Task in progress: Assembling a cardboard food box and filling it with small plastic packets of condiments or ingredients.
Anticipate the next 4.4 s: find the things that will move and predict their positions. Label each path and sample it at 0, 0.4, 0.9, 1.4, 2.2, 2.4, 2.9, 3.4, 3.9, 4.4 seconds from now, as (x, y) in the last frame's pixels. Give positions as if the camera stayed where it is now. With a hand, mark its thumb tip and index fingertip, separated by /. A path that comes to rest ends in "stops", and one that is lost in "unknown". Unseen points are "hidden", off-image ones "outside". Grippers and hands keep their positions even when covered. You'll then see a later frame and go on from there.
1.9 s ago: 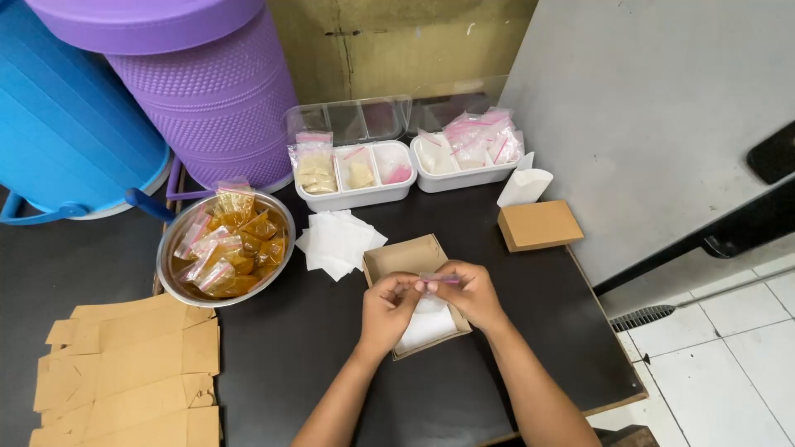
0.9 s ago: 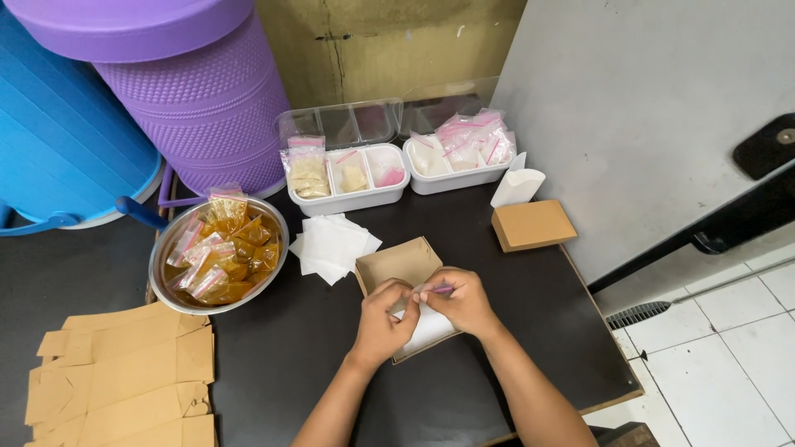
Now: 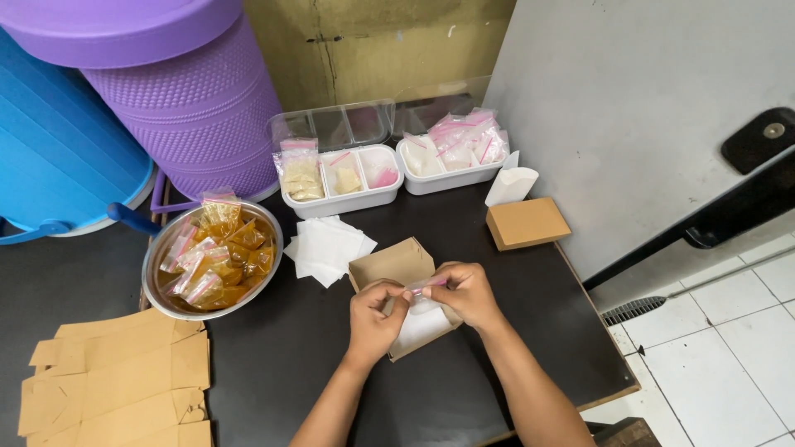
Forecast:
zip packet of white powder: (421, 297) (419, 298) (416, 296) (410, 300) (414, 301) (420, 302) (418, 302) (420, 306) (396, 322) (397, 328)
left hand: (407, 292)/(409, 296) (404, 289)/(409, 291) (404, 287)/(403, 283) (424, 297)/(420, 292) (418, 288)/(419, 287) (421, 291)/(423, 290) (400, 294)/(413, 301) (411, 292)/(419, 290) (386, 315)/(389, 300) (371, 309)/(361, 279)
right hand: (423, 293)/(426, 287) (430, 286)/(432, 281) (422, 286)/(424, 283) (419, 301)/(424, 294) (414, 317)/(418, 292) (420, 296)/(424, 292) (427, 288)/(430, 292) (417, 299)/(420, 295) (405, 313)/(404, 309) (404, 316)/(399, 306)

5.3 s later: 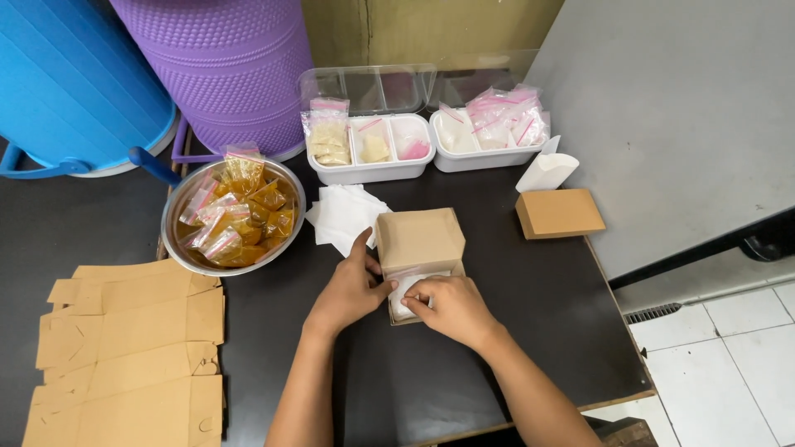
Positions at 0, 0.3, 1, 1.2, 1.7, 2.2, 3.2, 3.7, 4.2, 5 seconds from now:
zip packet of cream powder: (374, 143) (374, 143) (374, 143) (374, 143) (396, 165) (428, 197) (441, 286) (444, 276) stops
left hand: (393, 285)/(367, 233) (392, 281)/(366, 234) (379, 203)/(382, 196) (379, 146)/(378, 134) (362, 137)/(363, 133) (427, 190)/(421, 155) (438, 268)/(439, 265) (438, 266)/(449, 263) stops
right hand: (410, 300)/(411, 298) (410, 298)/(409, 298) (406, 235)/(402, 239) (395, 163)/(389, 157) (377, 131)/(376, 131) (445, 180)/(444, 170) (460, 273)/(460, 268) (486, 283)/(494, 278) (483, 295)/(484, 283) (484, 286)/(473, 280)

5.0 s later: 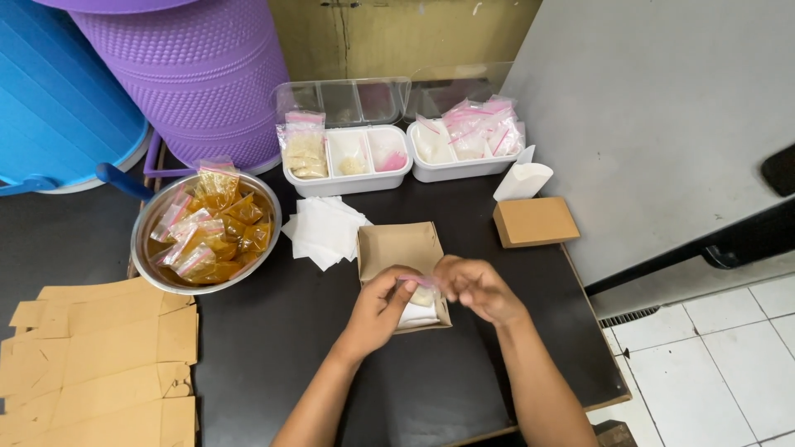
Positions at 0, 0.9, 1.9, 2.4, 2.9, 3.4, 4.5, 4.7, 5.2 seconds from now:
right hand: (459, 298)/(449, 292) (428, 283)/(434, 276) (424, 283)/(427, 276) (421, 281)/(425, 275) (422, 281)/(426, 278) (419, 279)/(424, 274) (423, 277)/(427, 273) (419, 281)/(425, 275) (421, 283)/(428, 279)

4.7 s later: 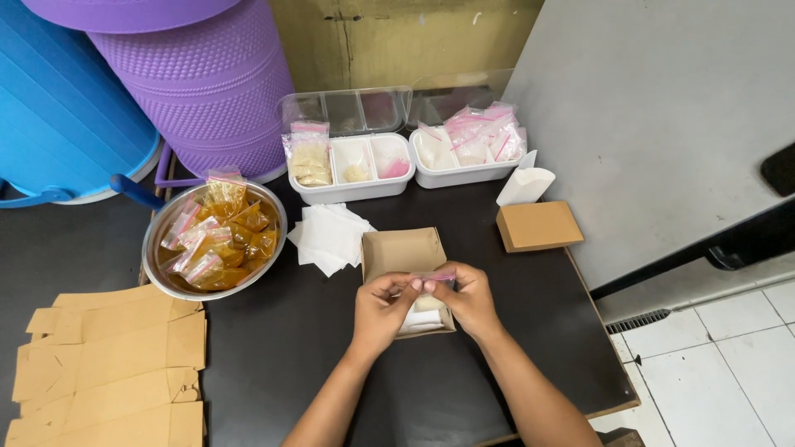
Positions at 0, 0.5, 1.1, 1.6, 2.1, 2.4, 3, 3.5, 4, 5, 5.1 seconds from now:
zip packet of cream powder: (427, 292) (431, 292) (425, 290) (423, 297) (425, 297) (424, 301) (427, 301) (424, 294) (412, 305) (401, 310) (393, 309)
left hand: (418, 283)/(419, 276) (421, 285)/(424, 282) (412, 276)/(414, 278) (416, 284)/(415, 281) (424, 287)/(423, 286) (427, 280)/(424, 285) (418, 285)/(416, 287) (430, 285)/(429, 277) (404, 290)/(410, 276) (395, 283)/(400, 275) (363, 267)/(370, 263)
right hand: (421, 285)/(427, 279) (422, 287)/(429, 283) (436, 276)/(441, 270) (430, 283)/(433, 279) (427, 287)/(432, 286) (423, 285)/(431, 284) (437, 286)/(440, 286) (428, 281)/(435, 279) (423, 290)/(432, 280) (407, 295)/(402, 297) (399, 299)/(397, 303)

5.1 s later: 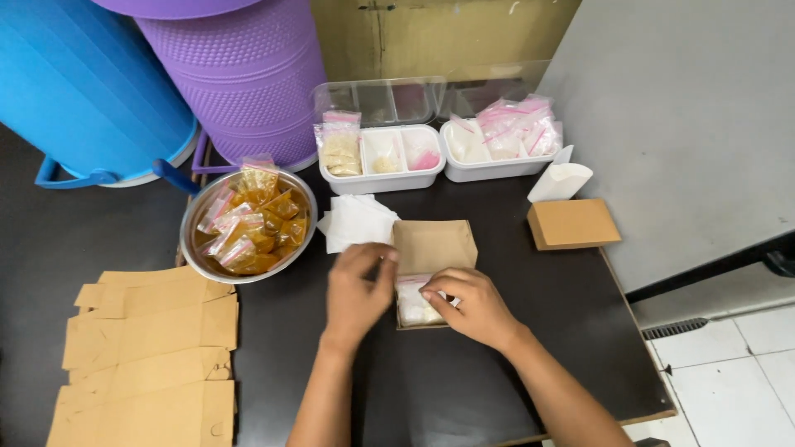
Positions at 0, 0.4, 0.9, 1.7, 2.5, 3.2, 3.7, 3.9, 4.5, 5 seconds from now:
zip packet of orange sauce: hidden hidden hidden (493, 276) (476, 265) (453, 242) (442, 230) (431, 224) (427, 237) (454, 229)
left hand: (391, 257)/(399, 254) (295, 232)/(286, 231) (290, 233)/(286, 223) (448, 253)/(447, 248) (441, 277)/(444, 280) (432, 277)/(428, 270) (442, 281)/(440, 273) (436, 276)/(438, 273) (430, 271)/(439, 271) (442, 283)/(439, 260)
right hand: (425, 292)/(423, 295) (321, 239)/(328, 241) (307, 221)/(293, 215) (443, 258)/(443, 249) (446, 278)/(451, 275) (446, 275)/(446, 276) (444, 279)/(451, 274) (440, 276)/(443, 275) (442, 269)/(440, 268) (488, 251)/(482, 251)

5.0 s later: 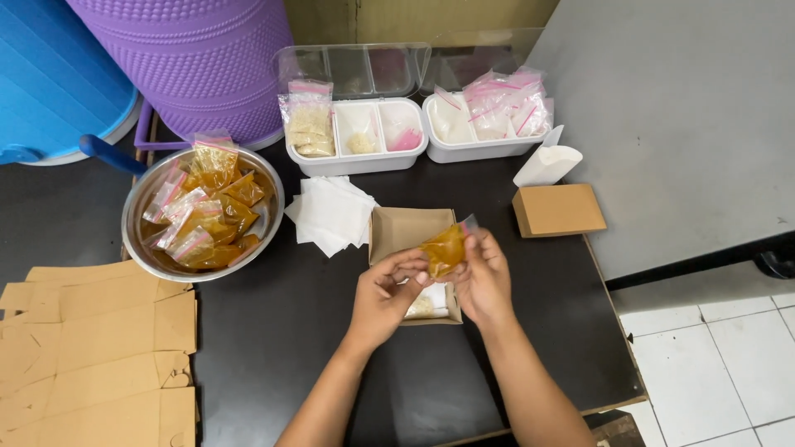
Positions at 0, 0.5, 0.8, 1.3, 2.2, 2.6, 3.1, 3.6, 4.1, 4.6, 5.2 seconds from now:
brown cardboard food box: (415, 264) (415, 264) (415, 264) (415, 264) (415, 264) (414, 266) (415, 249) (416, 256) (416, 248) (434, 222) (429, 224)
zip packet of orange sauce: (447, 246) (440, 272) (436, 306) (433, 302) (429, 300) (429, 300) (429, 300) hidden hidden hidden hidden
left hand: (425, 277)/(421, 251) (421, 281)/(413, 245) (425, 301)/(428, 282) (417, 292)/(424, 273) (404, 267)/(402, 259) (374, 242)/(367, 239) (362, 253)/(364, 222) (360, 266)/(362, 239) (386, 271)/(393, 282) (437, 279)/(417, 243) (432, 281)/(430, 270)
right hand: (473, 238)/(467, 238) (451, 262)/(451, 258) (443, 287)/(437, 284) (441, 280)/(437, 278) (456, 252)/(449, 250) (459, 228)/(454, 220) (469, 249)/(464, 215) (464, 277)/(453, 245) (451, 271)/(455, 250) (429, 257)/(457, 237) (427, 262)/(451, 233)

